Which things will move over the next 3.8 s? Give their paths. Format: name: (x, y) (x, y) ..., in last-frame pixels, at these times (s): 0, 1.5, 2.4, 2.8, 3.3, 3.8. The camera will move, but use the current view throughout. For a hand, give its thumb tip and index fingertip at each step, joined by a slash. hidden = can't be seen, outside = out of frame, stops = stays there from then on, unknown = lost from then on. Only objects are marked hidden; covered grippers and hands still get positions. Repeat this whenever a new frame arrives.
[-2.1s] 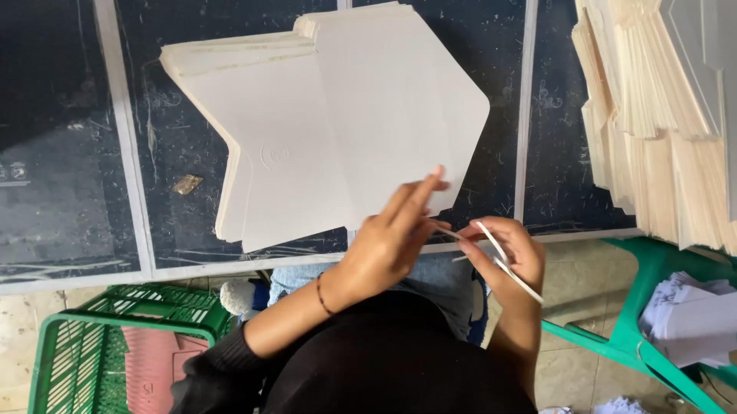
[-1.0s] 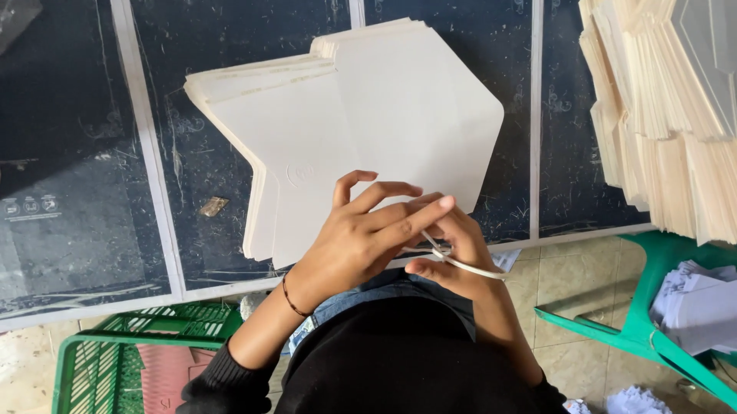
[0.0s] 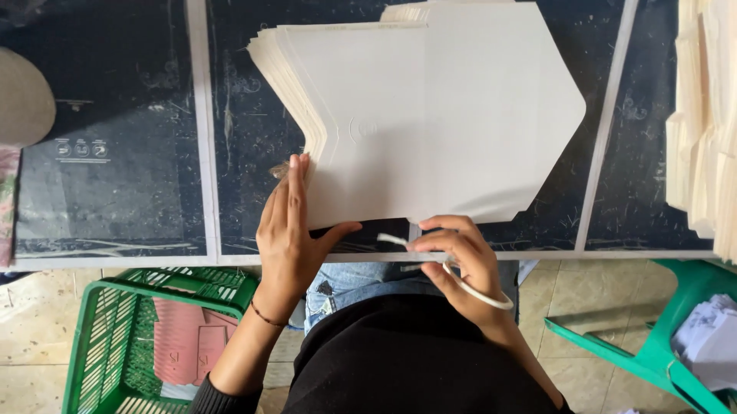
thin white tape roll: (477, 287) (540, 274) (529, 272) (514, 285) (554, 263) (633, 149)
stack of white die-cut envelope sheets: (428, 117) (503, 129) (503, 129) (503, 129) (503, 129) (475, 127)
left hand: (362, 217)/(297, 163) (459, 274)/(474, 237) (433, 250)/(448, 208) (439, 244)/(422, 192) (412, 224)/(382, 179) (398, 182)/(341, 125)
right hand: (426, 265)/(415, 249) (498, 228)/(504, 211) (477, 229)/(480, 225) (454, 238)/(458, 229) (480, 224)/(495, 221) (614, 92)/(598, 95)

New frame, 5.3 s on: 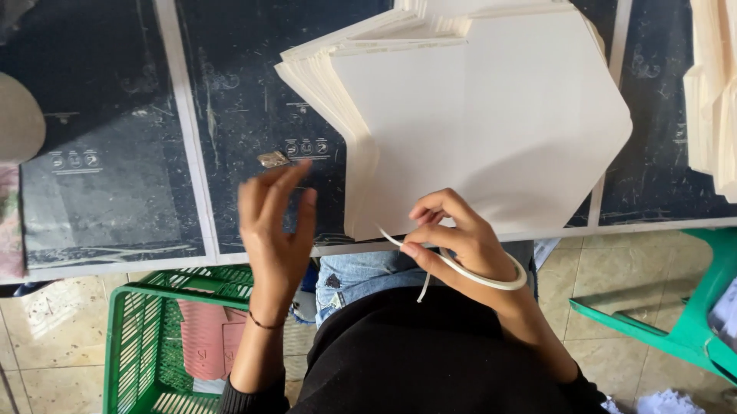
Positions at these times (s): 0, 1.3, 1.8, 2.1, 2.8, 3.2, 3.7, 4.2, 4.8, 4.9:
thin white tape roll: (484, 269) (492, 269) (491, 273) (491, 273) (472, 277) (473, 265) (477, 267) (533, 258) (535, 242) (536, 238)
small razor blade: (273, 159) hidden (297, 184) (303, 182) (318, 177) (349, 179) (353, 180) (352, 184) (459, 181) (456, 182)
white die-cut envelope sheet: (478, 136) (478, 136) (478, 136) (478, 136) (478, 136) (478, 136) (478, 136) (478, 136) (500, 87) (494, 85)
left hand: (308, 191)/(307, 162) (301, 200)/(297, 168) (309, 192)/(289, 177) (319, 206)/(301, 182) (323, 217)/(310, 176) (347, 219)/(341, 172) (364, 232)/(347, 171) (362, 228)/(347, 176) (433, 199)/(460, 181) (421, 208)/(456, 182)
right hand: (406, 244)/(407, 246) (416, 245)/(417, 248) (416, 248)/(417, 248) (417, 247)/(418, 249) (392, 268)/(393, 269) (400, 236)/(405, 242) (405, 236)/(412, 241) (475, 219)/(485, 221) (483, 194)/(490, 192) (486, 189)/(488, 187)

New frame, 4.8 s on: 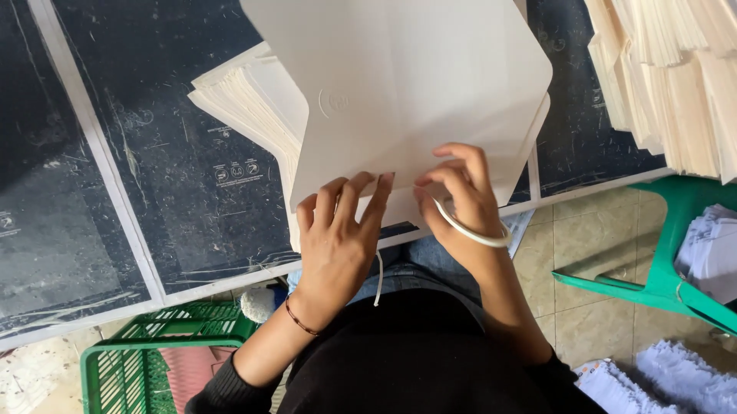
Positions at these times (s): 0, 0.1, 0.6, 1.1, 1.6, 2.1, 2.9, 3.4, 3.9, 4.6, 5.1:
thin white tape roll: (472, 225) (473, 222) (479, 248) (520, 213) (400, 257) (380, 257) (467, 228) (463, 217) (408, 255) (460, 230) (472, 236)
small razor blade: (389, 179) (388, 180) (392, 164) (281, 201) (267, 181) (273, 182) (368, 183) (397, 171) (298, 172) (291, 185) (395, 190)
white die-cut envelope sheet: (409, 83) (404, 81) (407, 83) (400, 93) (401, 88) (401, 88) (401, 88) (407, 52) stops
white die-cut envelope sheet: hidden hidden hidden hidden (404, 200) (404, 200) (404, 200) (400, 161) stops
left hand: (369, 201)/(388, 179) (360, 212)/(386, 181) (365, 201)/(386, 163) (335, 230)/(277, 198) (291, 222)/(258, 179) (300, 233)/(262, 179) (366, 219)/(364, 181) (366, 200)/(394, 172) (276, 209)/(292, 166) (303, 232)/(284, 181) (378, 220)/(392, 193)
right hand: (417, 187)/(422, 185) (420, 182)/(420, 180) (438, 202)/(443, 196) (482, 172)/(504, 159) (330, 242)/(328, 233) (312, 232)/(315, 232) (412, 198)/(427, 201) (415, 174)/(418, 176) (345, 234)/(343, 228) (398, 209)/(411, 202) (416, 195)/(430, 201)

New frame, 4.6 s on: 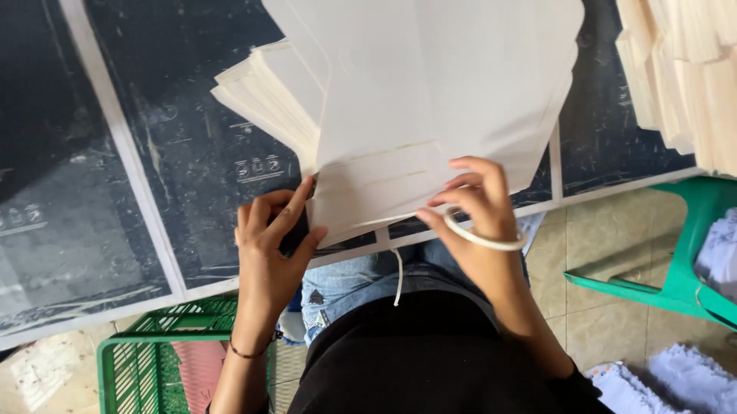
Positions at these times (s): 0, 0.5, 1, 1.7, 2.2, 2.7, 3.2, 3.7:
thin white tape roll: (484, 231) (496, 237) (480, 230) (400, 257) (498, 221) (499, 226) (485, 244) (409, 256)
small razor blade: (312, 183) (418, 189) (426, 166) (306, 187) (314, 183) (415, 166) (422, 166) (313, 185)
white die-cut envelope sheet: (435, 58) (435, 58) (441, 25) (440, 36) (440, 36) (442, 20) stops
white die-cut envelope sheet: (426, 159) (426, 159) (422, 123) (422, 122) (422, 122) (423, 98) (416, 82) (416, 82)
white die-cut envelope sheet: (420, 193) (426, 194) (416, 156) (422, 157) (422, 157) (420, 136) (414, 125) (414, 125)
left hand: (322, 231)/(305, 179) (399, 219)/(415, 193) (398, 197)/(423, 167) (316, 234)/(298, 183) (320, 231)/(308, 181) (401, 194)/(415, 169) (388, 196)/(420, 170) (312, 227)/(308, 180)
right hand: (420, 209)/(433, 202) (439, 195)/(454, 201) (430, 182)/(432, 185) (335, 232)/(338, 230) (436, 195)/(449, 195) (437, 186)/(450, 186) (431, 197)/(433, 198) (343, 235)/(344, 233)

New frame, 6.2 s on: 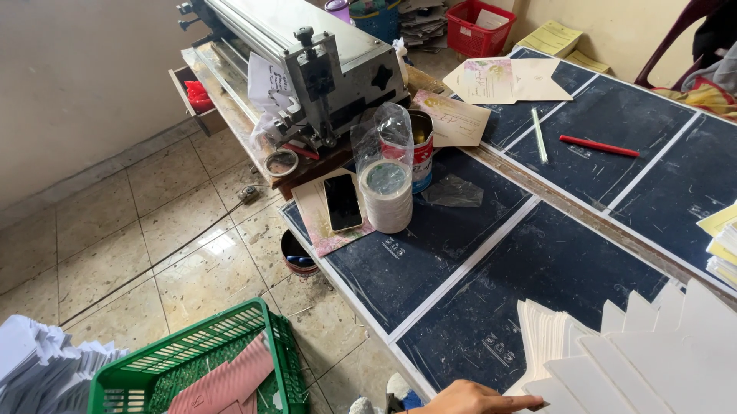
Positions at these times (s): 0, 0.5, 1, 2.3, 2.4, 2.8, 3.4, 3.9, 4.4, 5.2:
small razor blade: (541, 404) (540, 402) hidden (550, 397) outside outside outside (534, 405) outside outside
left hand: outside/(542, 395) outside/(543, 395) outside/(529, 373) outside/(560, 393) outside outside outside outside/(536, 398) outside/(549, 408) outside

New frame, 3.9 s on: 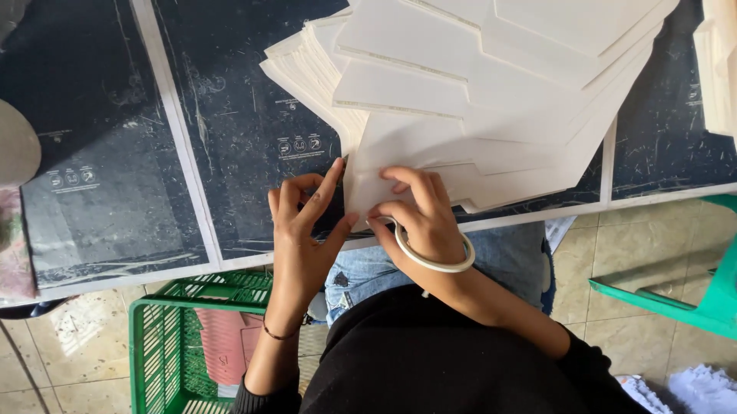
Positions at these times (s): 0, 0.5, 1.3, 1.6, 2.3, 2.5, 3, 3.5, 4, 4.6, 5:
thin white tape roll: (434, 246) (542, 222) (531, 217) (509, 239) (480, 243) (541, 223) (549, 225) (524, 238) (434, 242) (542, 216) (551, 230)
small razor blade: (343, 163) (354, 166) (466, 161) (400, 120) (324, 146) (337, 144) (465, 155) (463, 159) (345, 158) (344, 158) (475, 160)
white die-cut envelope sheet: (470, 55) (470, 55) (480, 19) hidden hidden hidden hidden hidden hidden hidden hidden
left hand: (354, 215)/(337, 162) (359, 207)/(353, 157) (433, 191)/(463, 161) (369, 176)/(395, 128) (357, 214)/(317, 148) (356, 213)/(331, 149) (450, 191)/(464, 154) (430, 187)/(467, 159) (348, 209)/(340, 154) (358, 215)/(344, 155) (451, 205)/(477, 157)
right hand: (371, 216)/(376, 215) (481, 187)/(492, 190) (475, 172)/(483, 176) (443, 201)/(443, 193) (418, 207)/(428, 196) (478, 188)/(492, 191) (484, 175)/(500, 181) (474, 185)/(476, 185) (372, 220)/(371, 216) (479, 186)/(492, 188) (487, 185)/(505, 190)

